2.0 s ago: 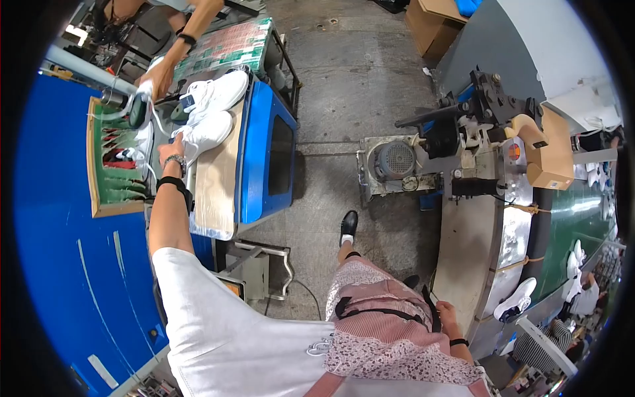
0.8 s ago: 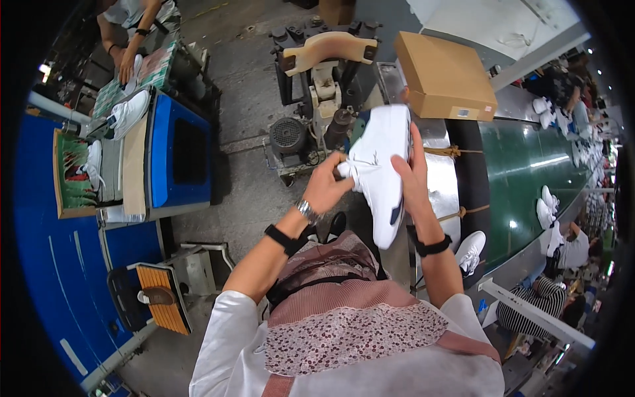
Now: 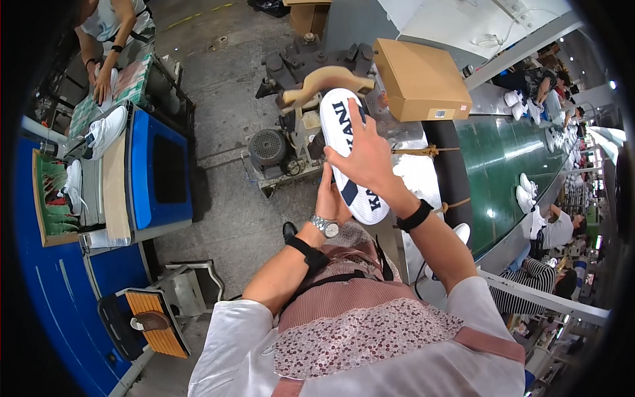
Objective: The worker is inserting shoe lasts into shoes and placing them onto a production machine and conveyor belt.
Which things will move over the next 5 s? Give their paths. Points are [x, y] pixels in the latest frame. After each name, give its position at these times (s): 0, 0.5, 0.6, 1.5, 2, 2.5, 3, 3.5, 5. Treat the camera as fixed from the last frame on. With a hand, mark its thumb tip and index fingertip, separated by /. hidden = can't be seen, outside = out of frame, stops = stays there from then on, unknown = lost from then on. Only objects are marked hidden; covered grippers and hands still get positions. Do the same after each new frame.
white sneaker with navy heel: [352, 156] [349, 156] [350, 156] [361, 153] [351, 153] [348, 155] [356, 151] [380, 152] [373, 156]
left hand: [325, 162]/[357, 156] [324, 159]/[353, 149] [323, 159]/[353, 148] [334, 158]/[361, 147] [324, 159]/[358, 150] [321, 162]/[352, 152] [323, 156]/[354, 141] [346, 155]/[377, 155] [341, 210]/[321, 188]
right hand: [333, 152]/[359, 99] [331, 156]/[362, 104] [330, 155]/[363, 103] [333, 144]/[362, 117] [329, 141]/[360, 125] [330, 143]/[363, 126] [328, 136]/[362, 124] [334, 81]/[350, 103] [353, 103]/[365, 108]

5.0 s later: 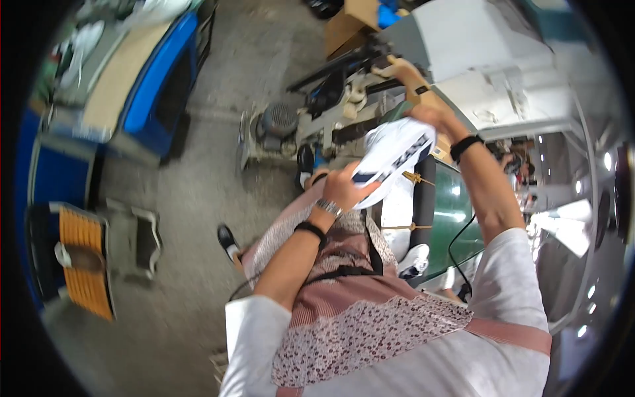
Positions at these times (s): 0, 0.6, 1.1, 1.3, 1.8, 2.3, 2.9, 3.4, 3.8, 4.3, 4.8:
white sneaker with navy heel: [392, 159] [306, 234] [404, 238] [402, 238] [388, 235] [434, 248] [434, 248] [434, 248] hidden hidden hidden
white sneaker with navy heel: [414, 262] [414, 262] [414, 262] [413, 262] [419, 254] [464, 270] [464, 270] [464, 270] hidden hidden hidden
green plastic shoe last: hidden [381, 131] [381, 131] [381, 131] [381, 131] [381, 131] [382, 129] [412, 281] [370, 360] hidden hidden
left hand: [380, 183]/[365, 162] [287, 247]/[291, 220] [316, 238]/[313, 222] [281, 233]/[272, 222] [304, 221]/[298, 216] [321, 123]/[327, 135] [386, 113]/[387, 125] [408, 270]/[415, 259] [337, 268]/[339, 257] [245, 248]/[236, 241] [166, 113]/[156, 113]
right hand: [404, 114]/[405, 121] [350, 223]/[348, 226] [396, 275]/[399, 271] [397, 274]/[397, 275] [401, 265]/[400, 269] [433, 271]/[435, 270] [354, 253]/[354, 248] [410, 286]/[406, 273] [364, 357]/[366, 366] [325, 328]/[332, 328] [329, 274]/[327, 271]

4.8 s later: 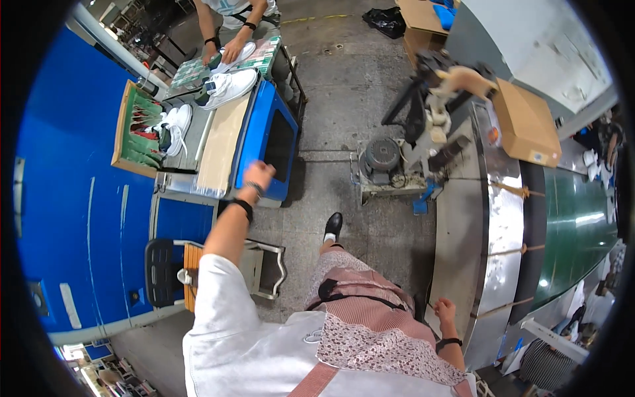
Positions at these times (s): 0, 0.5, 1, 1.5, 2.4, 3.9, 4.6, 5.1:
white sneaker with navy heel: [228, 87] [234, 89] [353, 124] [496, 213] [480, 169] [484, 167] [497, 166] [491, 167]
green plastic shoe last: [201, 98] [262, 105] [368, 130] [482, 174] hidden hidden hidden hidden
left hand: [272, 168]/[264, 169] [219, 89]/[211, 100] [316, 124]/[312, 128] [463, 231]/[458, 227] [456, 185]/[457, 180] [473, 176]/[489, 186] [497, 208]/[475, 190] [498, 204]/[469, 184]
right hand: [437, 304]/[436, 301] [417, 323]/[417, 322] [436, 220]/[423, 220] [501, 196]/[484, 187] [471, 156]/[499, 131] [475, 155]/[494, 147] [430, 180]/[424, 183] [428, 178]/[427, 179]

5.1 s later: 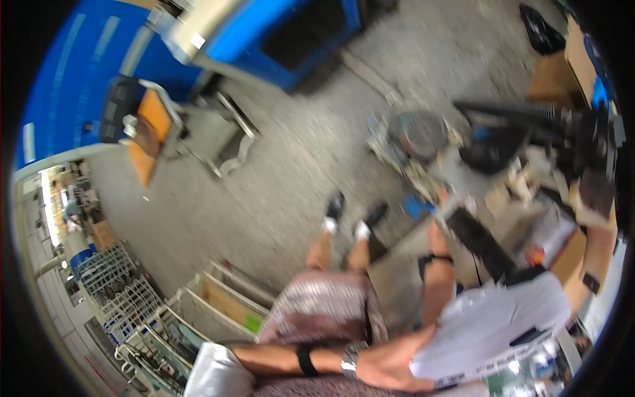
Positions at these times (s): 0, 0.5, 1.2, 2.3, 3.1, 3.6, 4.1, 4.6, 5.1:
white sneaker with navy heel: [491, 328] [473, 316] [472, 303] [418, 344] [389, 349] outside [449, 346] stops
green plastic shoe last: hidden hidden hidden [478, 337] [478, 337] [478, 337] [478, 337] [478, 338] outside
left hand: [434, 384]/[453, 317] [426, 367]/[446, 314] [432, 338]/[447, 320] [368, 355]/[402, 335] [363, 324]/[382, 321] outside [392, 378]/[419, 379] [281, 201]/[280, 192] [306, 196]/[303, 192]
right hand: [443, 204]/[441, 201] [448, 239]/[443, 232] [490, 312]/[529, 310] [402, 361]/[453, 380] outside outside [413, 358]/[425, 367] [462, 353]/[469, 311] outside/[428, 381]

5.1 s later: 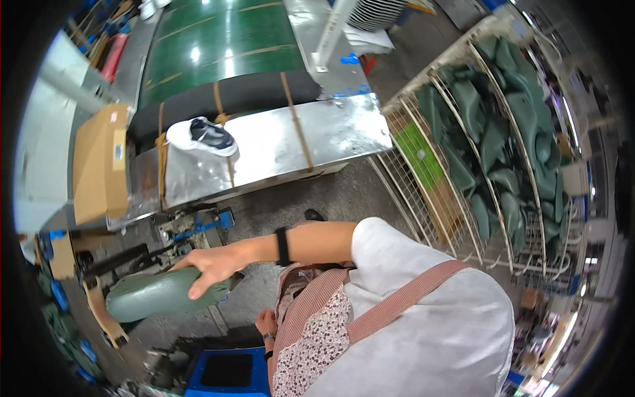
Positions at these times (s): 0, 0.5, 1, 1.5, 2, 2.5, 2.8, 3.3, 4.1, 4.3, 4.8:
white sneaker with navy heel: outside outside outside outside outside outside outside [207, 343] [149, 279] [146, 281] [149, 297]
green plastic shoe last: [169, 292] [413, 195] hidden hidden hidden hidden hidden hidden hidden hidden hidden
green plastic shoe last: hidden hidden hidden outside outside outside outside [195, 376] hidden hidden hidden
left hand: [269, 310]/[272, 311] [266, 280]/[262, 282] [285, 289]/[281, 290] [377, 289]/[375, 266] unknown
right hand: [197, 302]/[171, 283] [410, 201]/[409, 202] [383, 192]/[382, 191] [307, 196]/[303, 193] [247, 255]/[245, 250] [286, 237]/[285, 229] [292, 239]/[291, 232] [197, 297]/[212, 309] [139, 298]/[103, 269] [141, 306]/[103, 281] [151, 303]/[123, 272]

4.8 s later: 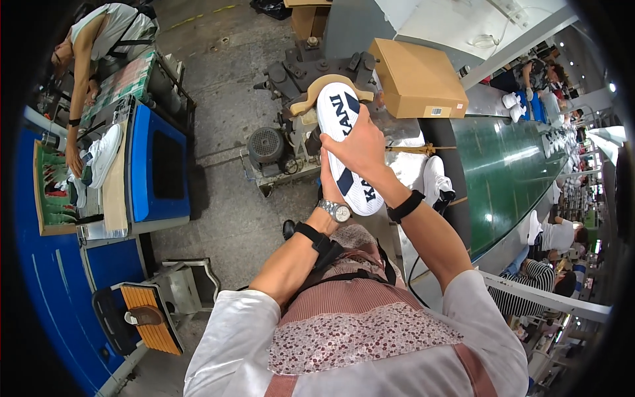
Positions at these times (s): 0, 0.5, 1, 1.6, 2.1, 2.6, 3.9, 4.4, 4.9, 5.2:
white sneaker with navy heel: [438, 183] [438, 183] [438, 183] [438, 183] [433, 185] [469, 178] [496, 195] stops
white sneaker with navy heel: [349, 149] [348, 151] [340, 218] [360, 214] [398, 182] [439, 184] [485, 201] stops
green plastic shoe last: hidden hidden [342, 150] [342, 150] [342, 150] [342, 150] [416, 260] [366, 365] hidden hidden
left hand: [324, 146]/[355, 137] [321, 151]/[348, 142] [325, 233]/[326, 206] [359, 225]/[364, 197] [315, 243]/[306, 229] [283, 259]/[277, 254] [405, 270]/[419, 232] [327, 259]/[323, 248] [312, 285]/[307, 274] [264, 274]/[256, 272]
right hand: [327, 139]/[359, 109] [330, 143]/[369, 111] [392, 210]/[385, 188] [412, 223]/[410, 222] [413, 211]/[420, 209] [473, 213]/[469, 206] [404, 274]/[415, 258] [369, 363]/[357, 359] [359, 306]/[355, 305] [371, 286]/[368, 281]

